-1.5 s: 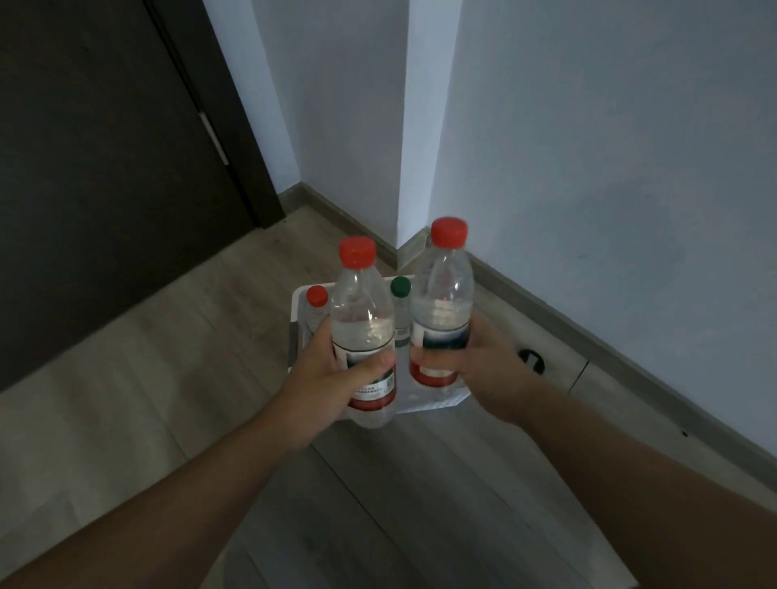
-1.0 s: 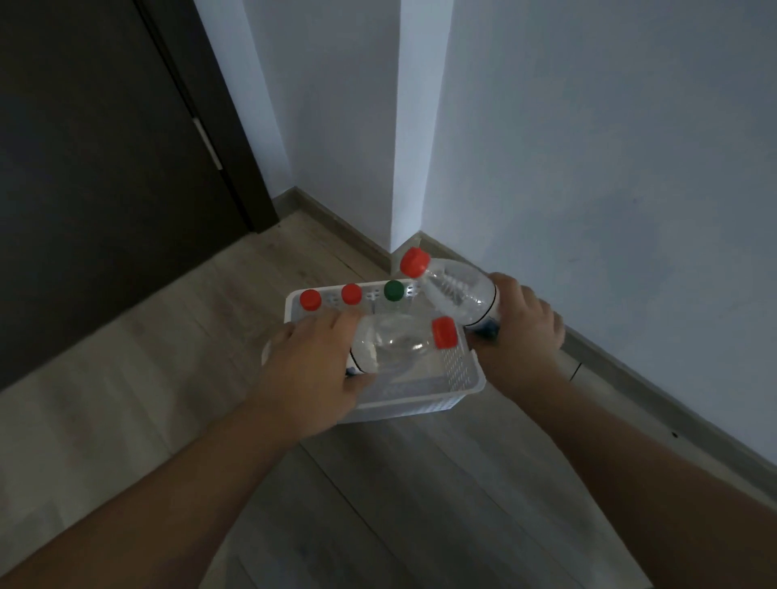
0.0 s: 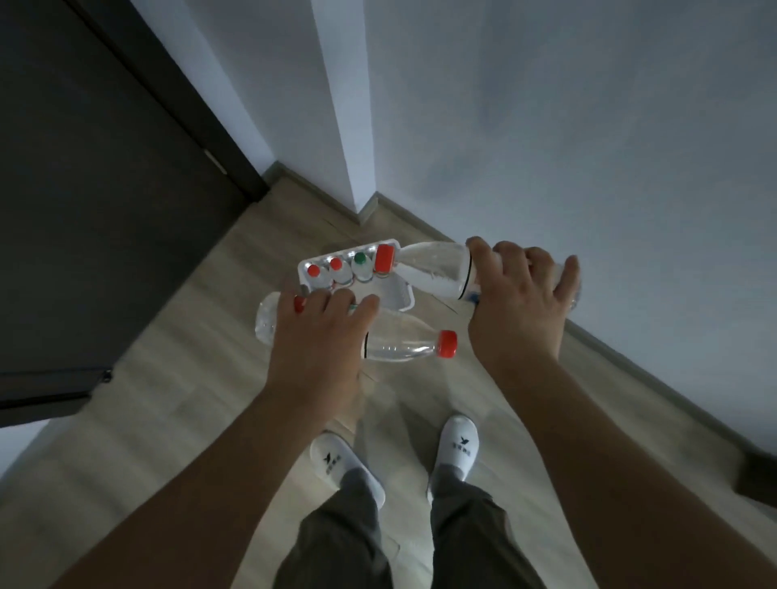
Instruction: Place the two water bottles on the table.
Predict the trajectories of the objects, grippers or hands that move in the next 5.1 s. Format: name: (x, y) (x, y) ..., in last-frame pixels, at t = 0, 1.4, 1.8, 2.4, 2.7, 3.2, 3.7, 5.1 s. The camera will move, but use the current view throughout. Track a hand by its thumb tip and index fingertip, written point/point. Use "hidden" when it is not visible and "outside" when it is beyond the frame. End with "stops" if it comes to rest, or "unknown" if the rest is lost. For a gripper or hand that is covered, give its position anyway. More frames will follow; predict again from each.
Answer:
red-capped water bottle: (354, 333) outside hidden hidden hidden hidden hidden hidden

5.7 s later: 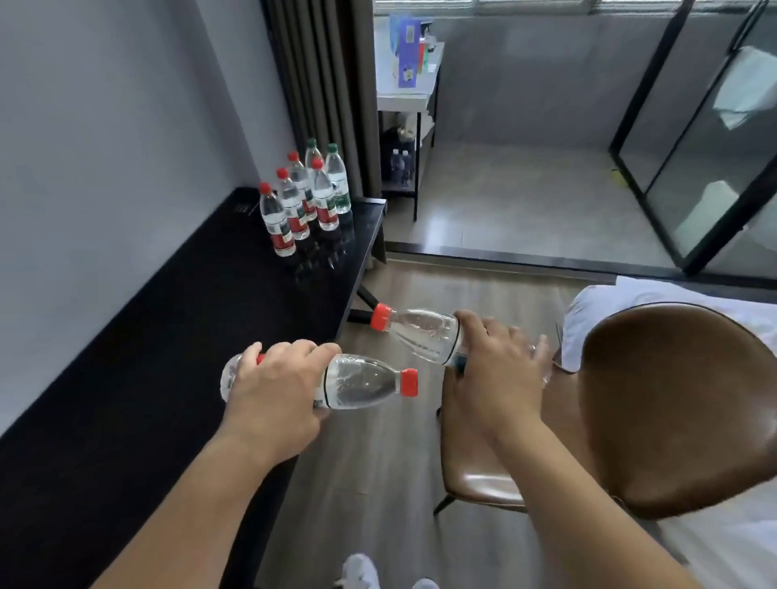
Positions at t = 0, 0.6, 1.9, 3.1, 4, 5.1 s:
red-capped water bottle: (319, 380) (281, 276) (272, 305) (296, 277) (300, 276) (307, 267)
red-capped water bottle: (461, 341) (374, 234) (300, 242) (323, 230) (320, 247) (325, 244)
left hand: (329, 401)/(339, 348) (290, 280)/(290, 245) (287, 299)/(268, 277) (323, 274)/(305, 265) (325, 273)/(302, 264) (326, 274)/(308, 233)
right hand: (465, 368)/(460, 312) (377, 245)/(366, 203) (318, 249)/(292, 227) (337, 251)/(319, 229) (336, 267)/(317, 248) (331, 254)/(314, 223)

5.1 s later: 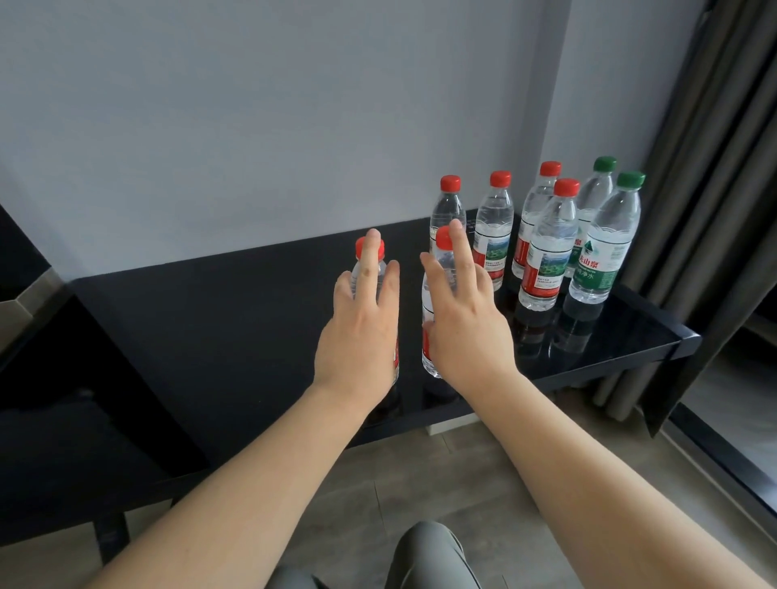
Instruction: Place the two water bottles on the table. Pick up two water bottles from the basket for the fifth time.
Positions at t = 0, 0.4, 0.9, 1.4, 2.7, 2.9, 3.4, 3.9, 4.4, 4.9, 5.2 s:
red-capped water bottle: (374, 311) (401, 291) (429, 268) (433, 265) (433, 262) (433, 262) (433, 262) hidden hidden hidden hidden
red-capped water bottle: (442, 304) (468, 282) (488, 257) (488, 255) (486, 259) (486, 259) (486, 259) hidden hidden hidden hidden
left hand: (384, 343)/(390, 258) (407, 313)/(412, 240) (435, 285)/(446, 218) (438, 283)/(453, 209) (272, 393)/(244, 345) (273, 359)/(246, 323) (105, 169)/(67, 143) outside unknown
right hand: (434, 325)/(428, 253) (467, 300)/(459, 235) (490, 279)/(481, 215) (488, 269)/(479, 210) (315, 367)/(340, 318) (305, 336)/(327, 297) (161, 162)/(194, 135) outside unknown

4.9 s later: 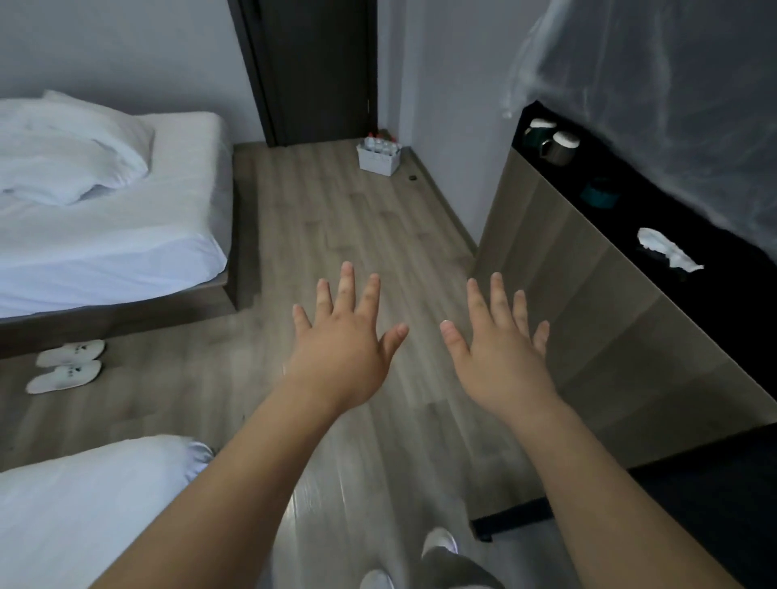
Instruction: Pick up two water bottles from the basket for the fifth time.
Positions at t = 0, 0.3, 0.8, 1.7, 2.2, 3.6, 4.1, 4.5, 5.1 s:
left hand: (402, 320)/(371, 269) (372, 246)/(348, 209) (338, 138)/(319, 117) (304, 75)/(298, 61) (323, 43)/(317, 32) (359, 17)/(358, 10) (364, 21)/(365, 15) (367, 31)/(370, 28) (378, 92)/(381, 89)
right hand: (447, 318)/(475, 277) (404, 242)/(428, 215) (366, 143)/(384, 125) (324, 82)/(341, 71) (341, 47)/(355, 37) (368, 20)/(380, 17) (373, 21)/(385, 18) (374, 29)/(386, 26) (384, 90)/(393, 89)

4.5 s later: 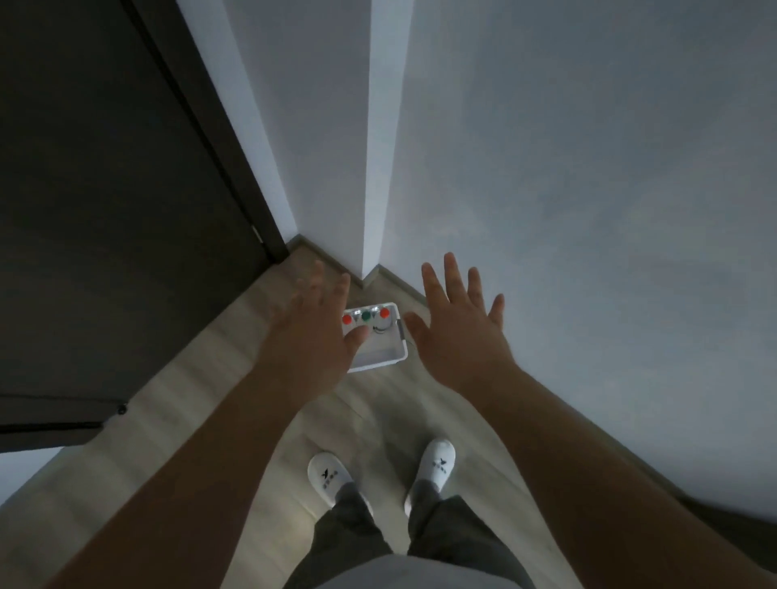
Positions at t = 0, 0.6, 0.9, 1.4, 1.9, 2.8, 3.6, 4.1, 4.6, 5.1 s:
green-capped water bottle: (367, 321) (367, 321) (367, 321) (367, 321) (363, 331) (355, 350) (350, 350) (348, 341) (342, 307) (345, 309)
red-capped water bottle: (384, 322) (384, 322) (384, 322) (384, 322) (380, 321) (371, 347) (371, 346) (369, 337) (367, 303) (379, 302)
left hand: (368, 319)/(342, 266) (379, 332)/(366, 302) (373, 342)/(361, 315) (372, 339)/(364, 314) (370, 328)/(371, 307) (359, 347)/(357, 339) (358, 363)/(351, 342) (356, 352)/(351, 338) (345, 314)/(343, 302) (360, 317)/(350, 310)
right hand: (402, 307)/(426, 257) (391, 319)/(402, 292) (384, 332)/(392, 308) (378, 329)/(385, 307) (381, 328)/(379, 306) (371, 343)/(371, 342) (371, 360)/(368, 336) (367, 350)/(365, 330) (362, 317)/(358, 305) (365, 320)/(369, 305)

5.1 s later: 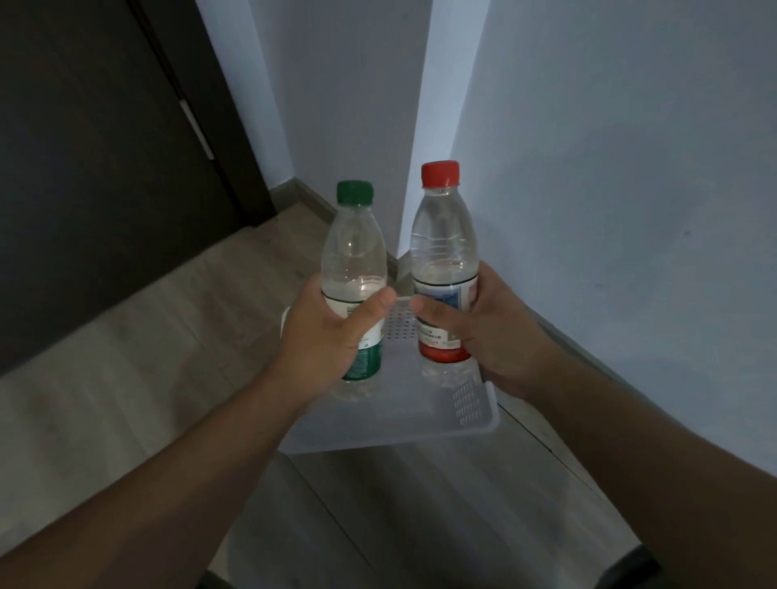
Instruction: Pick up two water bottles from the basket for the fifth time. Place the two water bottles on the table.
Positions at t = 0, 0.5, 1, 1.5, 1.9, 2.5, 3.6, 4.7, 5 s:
green-capped water bottle: (354, 289) (374, 327) (394, 385) (676, 448) hidden hidden hidden hidden hidden
red-capped water bottle: (444, 272) (490, 279) (537, 315) outside hidden hidden hidden hidden hidden
left hand: (394, 289)/(367, 277) (408, 357)/(384, 302) (402, 422)/(410, 347) unknown
right hand: (409, 301)/(423, 263) (467, 303)/(491, 253) (538, 349)/(532, 282) outside unknown

